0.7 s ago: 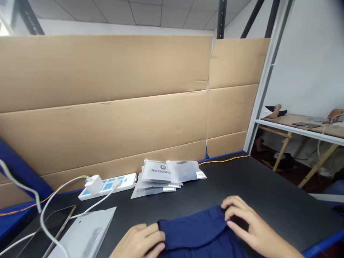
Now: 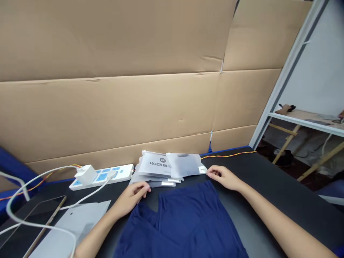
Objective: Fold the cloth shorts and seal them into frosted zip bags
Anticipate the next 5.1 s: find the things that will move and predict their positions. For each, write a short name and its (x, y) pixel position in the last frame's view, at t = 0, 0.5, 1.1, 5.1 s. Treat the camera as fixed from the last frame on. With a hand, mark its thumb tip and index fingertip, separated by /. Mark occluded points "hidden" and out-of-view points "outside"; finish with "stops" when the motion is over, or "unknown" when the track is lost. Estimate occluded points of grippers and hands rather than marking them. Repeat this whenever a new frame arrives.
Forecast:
frosted zip bag: (73, 229) (73, 229) (73, 229) (154, 244)
navy cloth shorts: (182, 226) (182, 226) (180, 233) (212, 204)
left hand: (150, 186)/(150, 194) (152, 188)/(151, 195) (155, 191)/(157, 192) (154, 214)/(161, 207)
right hand: (208, 174)/(209, 178) (208, 177)/(209, 182) (208, 185)/(209, 186) (209, 193)/(208, 190)

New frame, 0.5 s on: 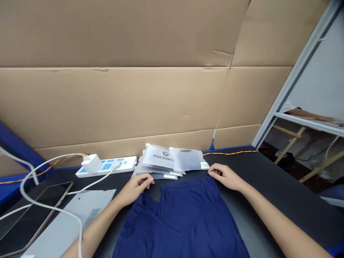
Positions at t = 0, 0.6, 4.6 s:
frosted zip bag: (70, 224) (70, 224) (157, 229)
navy cloth shorts: (182, 222) (181, 222) (213, 197)
left hand: (154, 179)/(153, 186) (157, 182)/(160, 183) (156, 203)/(163, 197)
right hand: (209, 172)/(210, 177) (209, 179)/(210, 180) (210, 187)/(209, 184)

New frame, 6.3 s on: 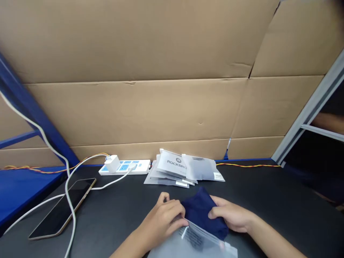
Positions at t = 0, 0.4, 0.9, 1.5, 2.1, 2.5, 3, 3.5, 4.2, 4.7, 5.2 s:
frosted zip bag: (191, 244) (199, 246) (198, 245) (198, 252) (196, 247) (195, 242) (191, 240) (189, 254) (203, 235) (280, 193) (267, 176)
navy cloth shorts: (204, 213) (202, 216) (201, 217) (199, 228) (197, 227) hidden hidden hidden hidden hidden hidden
left hand: (187, 221)/(183, 222) (186, 219)/(184, 221) (185, 215)/(183, 217) (185, 213)/(185, 225) (184, 216)/(184, 223) (181, 211)/(179, 221) (179, 221)/(175, 230) (190, 220)/(190, 224) (166, 215)/(165, 218) (170, 202)/(168, 208) (170, 203)/(171, 205)
right hand: (211, 221)/(198, 207) (204, 216)/(199, 206) (203, 207)/(201, 212) (208, 197)/(198, 224) (207, 202)/(198, 225) (206, 199)/(201, 229) (212, 221)/(201, 209) (189, 227)/(197, 232) (212, 188)/(219, 197) (275, 169)/(275, 175) unknown

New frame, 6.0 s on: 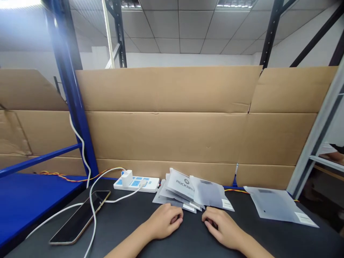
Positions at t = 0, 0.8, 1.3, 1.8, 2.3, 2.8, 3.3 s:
frosted zip bag: (211, 194) (212, 203) (194, 248) (200, 255) (185, 246) (188, 251) (188, 252)
left hand: (180, 221)/(180, 223) (181, 220)/(181, 223) (181, 225)/(180, 231) (183, 229)/(181, 234) (171, 204)/(167, 211) (177, 206)/(176, 215) (176, 206)/(176, 214)
right hand: (208, 223)/(204, 225) (226, 216)/(219, 212) unknown

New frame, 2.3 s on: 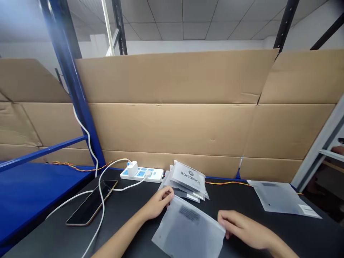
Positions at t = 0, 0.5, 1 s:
left hand: (176, 193)/(172, 199) (181, 195)/(181, 203) (181, 195)/(180, 203)
right hand: (219, 219)/(225, 233) (210, 227)/(206, 224) (209, 229)/(207, 226)

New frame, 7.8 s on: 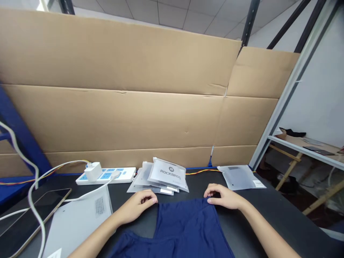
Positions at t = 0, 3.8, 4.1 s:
frosted zip bag: (78, 222) (78, 222) (74, 240)
navy cloth shorts: (183, 233) hidden (221, 233)
left hand: (158, 198)/(157, 206) (132, 214)/(144, 215) (94, 214)/(107, 208)

